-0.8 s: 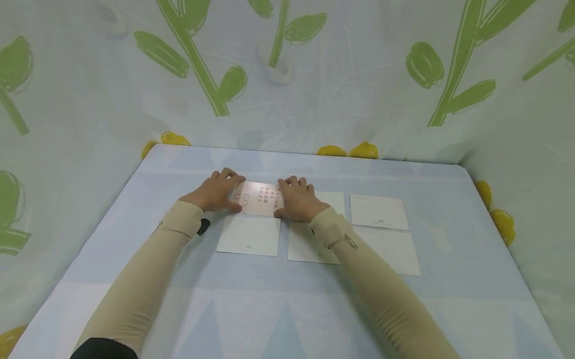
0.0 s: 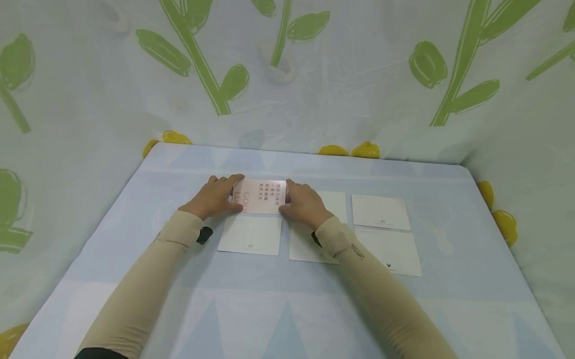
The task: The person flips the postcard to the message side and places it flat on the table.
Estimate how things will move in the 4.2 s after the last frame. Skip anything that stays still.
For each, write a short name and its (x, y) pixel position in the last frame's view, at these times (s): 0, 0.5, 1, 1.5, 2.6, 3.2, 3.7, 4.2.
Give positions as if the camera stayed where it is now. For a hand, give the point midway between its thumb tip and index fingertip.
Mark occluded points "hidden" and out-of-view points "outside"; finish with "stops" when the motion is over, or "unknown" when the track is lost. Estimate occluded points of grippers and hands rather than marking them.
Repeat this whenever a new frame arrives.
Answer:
left hand: (240, 193) (234, 187) stops
right hand: (281, 198) (282, 195) (284, 190) (283, 193) (286, 194) (286, 193) (288, 188) (288, 189)

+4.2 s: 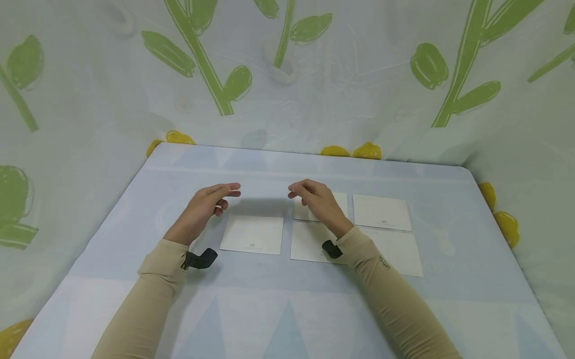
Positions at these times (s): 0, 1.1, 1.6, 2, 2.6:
left hand: (233, 187) (238, 193) (239, 195) stops
right hand: (290, 188) (285, 196) (284, 198) stops

